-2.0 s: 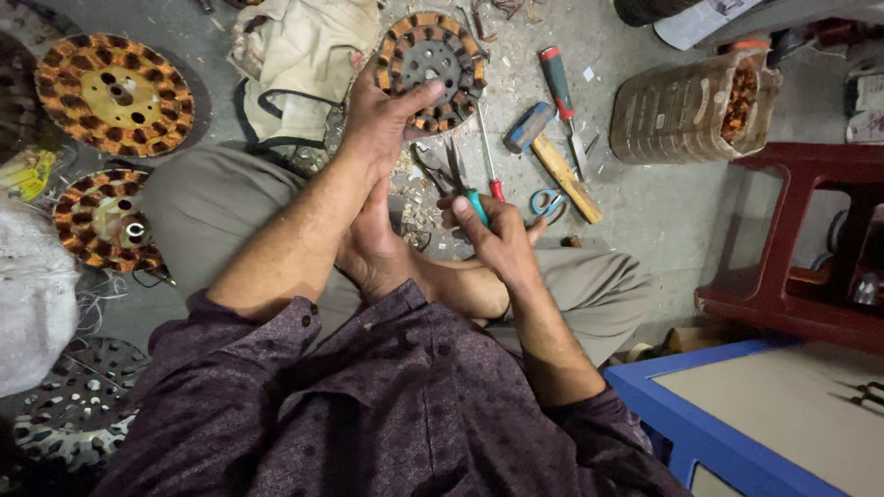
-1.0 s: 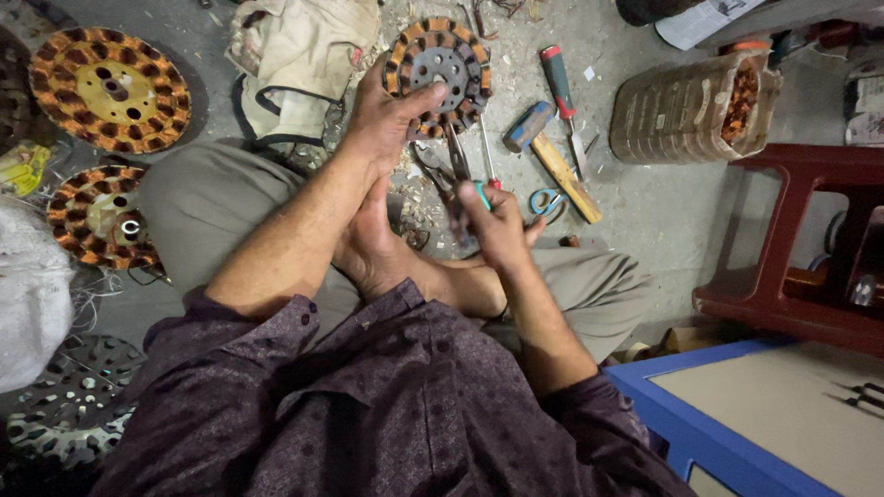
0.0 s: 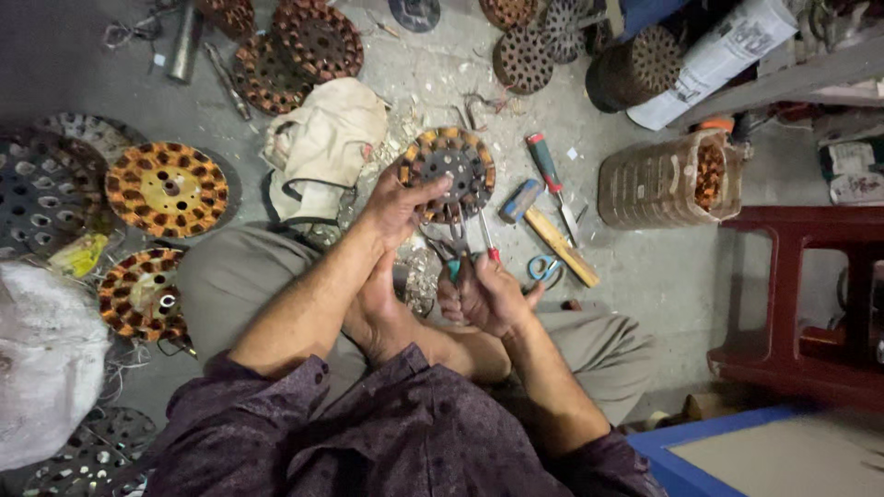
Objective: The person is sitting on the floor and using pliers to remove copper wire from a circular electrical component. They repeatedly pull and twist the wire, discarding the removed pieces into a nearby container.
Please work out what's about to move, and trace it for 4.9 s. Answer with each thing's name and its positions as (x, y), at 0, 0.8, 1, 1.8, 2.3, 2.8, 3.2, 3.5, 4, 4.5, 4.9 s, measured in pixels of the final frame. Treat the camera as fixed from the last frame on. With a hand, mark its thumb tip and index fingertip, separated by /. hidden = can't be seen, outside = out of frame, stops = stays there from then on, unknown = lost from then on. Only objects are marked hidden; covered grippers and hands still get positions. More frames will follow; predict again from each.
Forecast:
small grey stator with copper coils: (447, 174) (431, 161) (429, 159) (431, 161) (435, 161) (438, 161) (440, 163) (442, 165) (449, 175) (425, 152) (424, 149)
left hand: (445, 184)/(446, 154) (431, 172)/(425, 152) (433, 170)/(420, 148) (436, 179)/(428, 157) (437, 180)/(435, 157) (437, 179)/(438, 157) (440, 181)/(432, 152) (440, 185)/(437, 158) (442, 187)/(445, 161) (425, 161)/(425, 152) (429, 162)/(424, 146)
right hand: (484, 259)/(466, 288) (468, 273)/(456, 282) (463, 263)/(453, 267) (452, 254)/(452, 280) (472, 269)/(456, 293) (489, 252)/(456, 284) (476, 258)/(471, 293) (466, 267)/(450, 290) (473, 263)/(471, 284) (464, 262)/(455, 268) (452, 257)/(443, 262)

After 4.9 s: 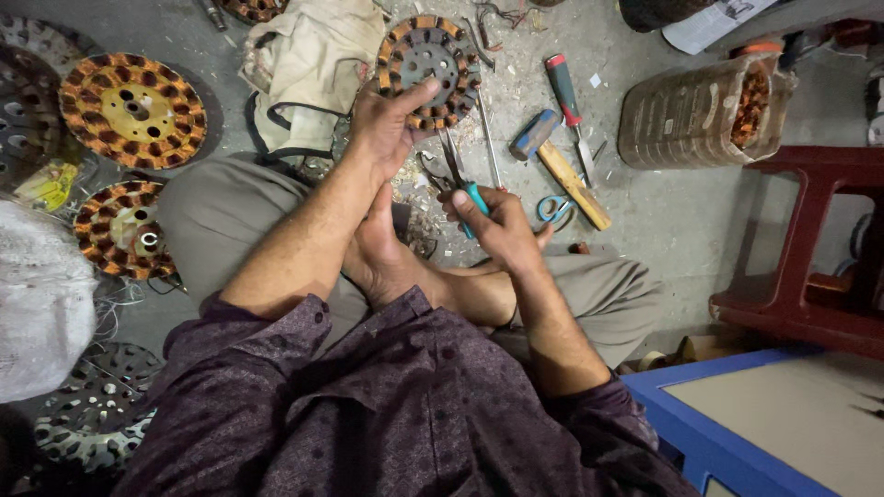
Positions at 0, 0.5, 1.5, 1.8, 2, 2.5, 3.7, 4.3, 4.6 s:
small grey stator with copper coils: (428, 72) (440, 81) (444, 82) (449, 87) (445, 88) (447, 90) (435, 82) stops
left hand: (433, 87)/(428, 68) (443, 101)/(439, 81) (440, 102)/(436, 77) (444, 107)/(443, 85) (444, 106)/(440, 80) (445, 109)/(445, 79) (438, 94)/(432, 81) stops
right hand: (456, 197)/(446, 202) (466, 183)/(457, 220) (492, 192)/(457, 225) (482, 201)/(466, 229) (464, 202)/(462, 228) (477, 191)/(457, 223) (462, 203)/(450, 208) (487, 191)/(468, 219) (494, 184)/(473, 215)

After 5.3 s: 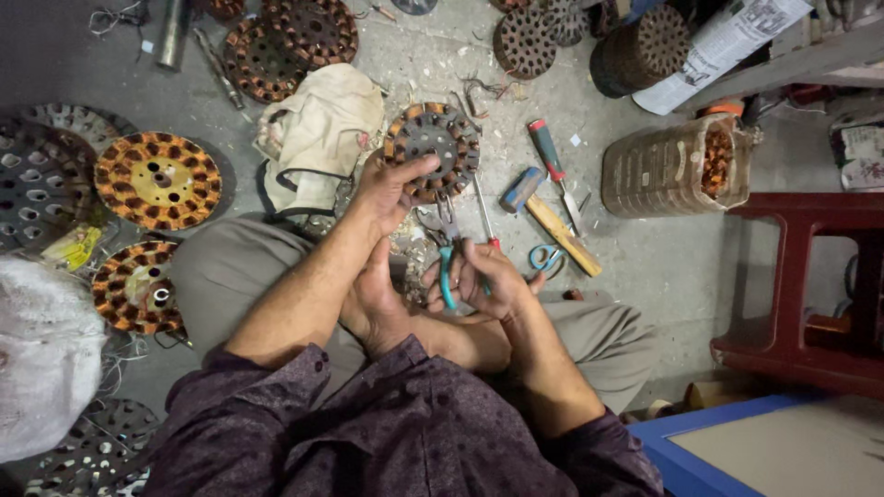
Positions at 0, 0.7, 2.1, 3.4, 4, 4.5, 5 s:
small grey stator with copper coils: (431, 152) (444, 145) (424, 145) (438, 161) (430, 180) (414, 152) (404, 143)
teal-handled needle-nose pliers: (453, 240) (468, 233) (488, 225) (467, 247) (448, 243) (709, 213) (599, 219)
left hand: (431, 163)/(428, 146) (434, 162)/(432, 131) (423, 159)/(423, 146) (433, 173)/(437, 156) (440, 185)/(428, 170) (402, 146)/(408, 135) (409, 154)/(385, 123)
right hand: (471, 240)/(458, 276) (454, 246)/(465, 262) (479, 235)/(481, 252) (482, 252)/(468, 275) (445, 261)/(459, 256) (680, 215)/(695, 216) (586, 228)/(585, 236)

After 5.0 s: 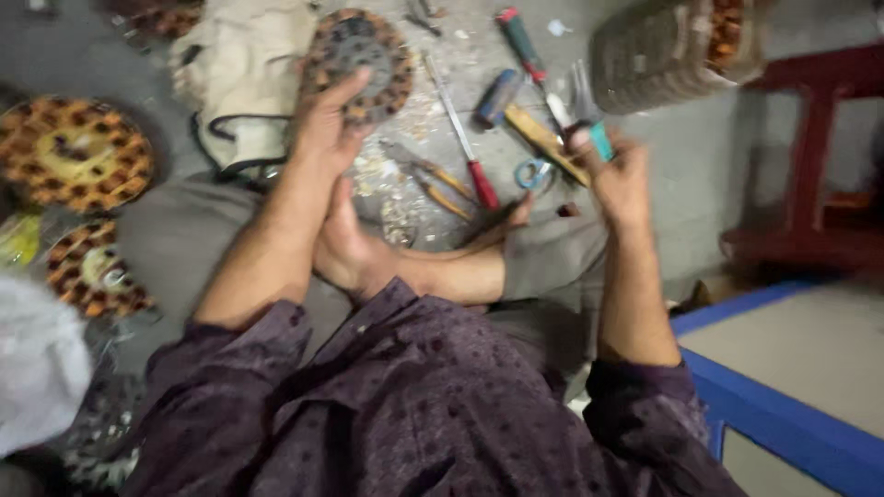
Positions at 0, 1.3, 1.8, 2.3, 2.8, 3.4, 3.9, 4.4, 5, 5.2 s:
small grey stator with copper coils: (358, 66) (379, 50) (384, 50) (391, 51) (407, 92) (388, 78) (377, 76) (371, 73) stops
teal-handled needle-nose pliers: (591, 121) (440, 156) (441, 158) (443, 151) (461, 177) (443, 167) (480, 156) (739, 81) (459, 152) (457, 151)
left hand: (364, 79)/(332, 44) (366, 63)/(376, 60) (380, 76)/(376, 60) (383, 81)/(381, 63) (407, 101)/(393, 64) (388, 79)/(379, 61) (377, 73)/(356, 58) (365, 90)/(370, 64) (377, 78)/(365, 58) (383, 74)/(368, 56)
right hand: (576, 135)/(577, 144) (438, 167)/(428, 176) (440, 169)/(430, 179) (434, 163)/(434, 182) (454, 194)/(463, 195) (437, 179)/(442, 199) (477, 172)/(469, 185) (733, 90)/(746, 86) (454, 167)/(463, 174) (450, 169)/(464, 175)

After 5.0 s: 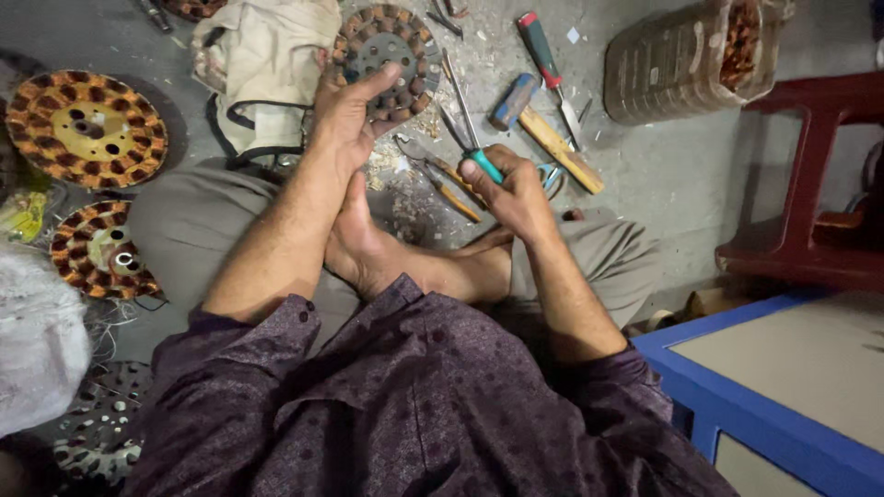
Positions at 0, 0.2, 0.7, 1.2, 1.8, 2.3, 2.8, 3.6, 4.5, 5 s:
small grey stator with copper coils: (385, 62) (391, 62) (400, 64) (405, 72) (377, 69) (405, 84) (396, 72) (402, 68) (408, 103) (401, 94)
teal-handled needle-nose pliers: (471, 152) (469, 151) (460, 152) (457, 158) (682, 103) (662, 121) (465, 162) (463, 158) (466, 175) (466, 171)
left hand: (395, 74)/(382, 52) (400, 70)/(386, 51) (401, 70)/(394, 50) (408, 76)/(390, 54) (372, 59)/(368, 40) (376, 52)/(393, 48) (395, 69)/(375, 46) (396, 65)/(387, 42) (413, 92)/(402, 73) (405, 80)/(396, 66)
right hand: (465, 167)/(473, 175) (461, 168)/(474, 175) (450, 164)/(457, 181) (449, 167)/(461, 173) (656, 106)/(681, 98) (638, 127)/(645, 127) (459, 180)/(464, 185) (455, 176)/(461, 186) (460, 193)/(479, 191) (456, 185)/(478, 190)

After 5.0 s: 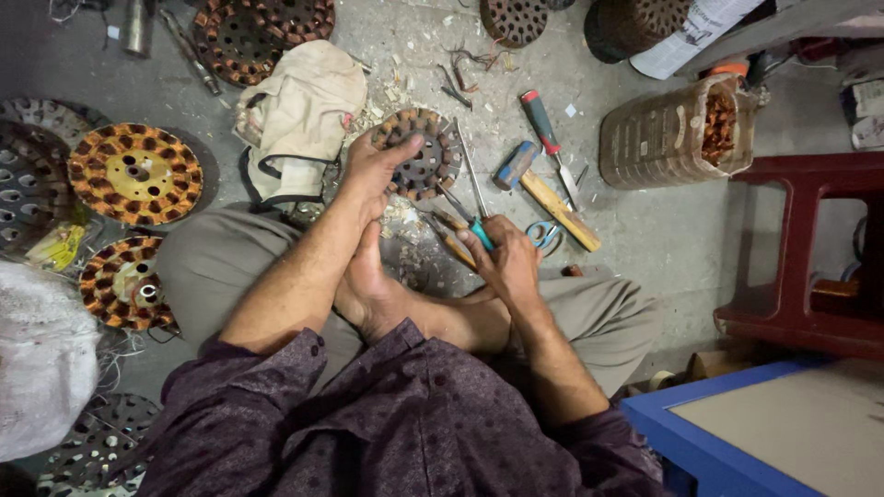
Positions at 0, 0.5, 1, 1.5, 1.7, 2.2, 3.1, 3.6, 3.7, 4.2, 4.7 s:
small grey stator with copper coils: (414, 153) (415, 148) (416, 151) (419, 153) (423, 156) (430, 154) (406, 133) (405, 132) (407, 128) (413, 127) (420, 131)
teal-handled needle-nose pliers: (471, 224) (469, 218) (471, 220) (474, 220) (466, 220) (469, 223) (765, 155) (728, 172) (668, 186) (472, 208) (467, 215)
left hand: (419, 141)/(411, 129) (416, 136)/(411, 121) (421, 138)/(416, 123) (426, 141)/(417, 126) (431, 147)/(417, 130) (442, 150)/(421, 135) (399, 117)/(407, 118) (401, 128)/(405, 119) (405, 130)/(406, 118) (418, 133)/(398, 106) (426, 140)/(411, 104)
right hand: (461, 236)/(482, 242) (464, 233)/(471, 245) (463, 232)/(479, 235) (466, 230)/(484, 240) (464, 229)/(469, 250) (459, 234)/(477, 244) (747, 161)/(753, 168) (700, 175)/(709, 178) (644, 191)/(641, 192) (466, 223)/(472, 237) (464, 227)/(464, 243)

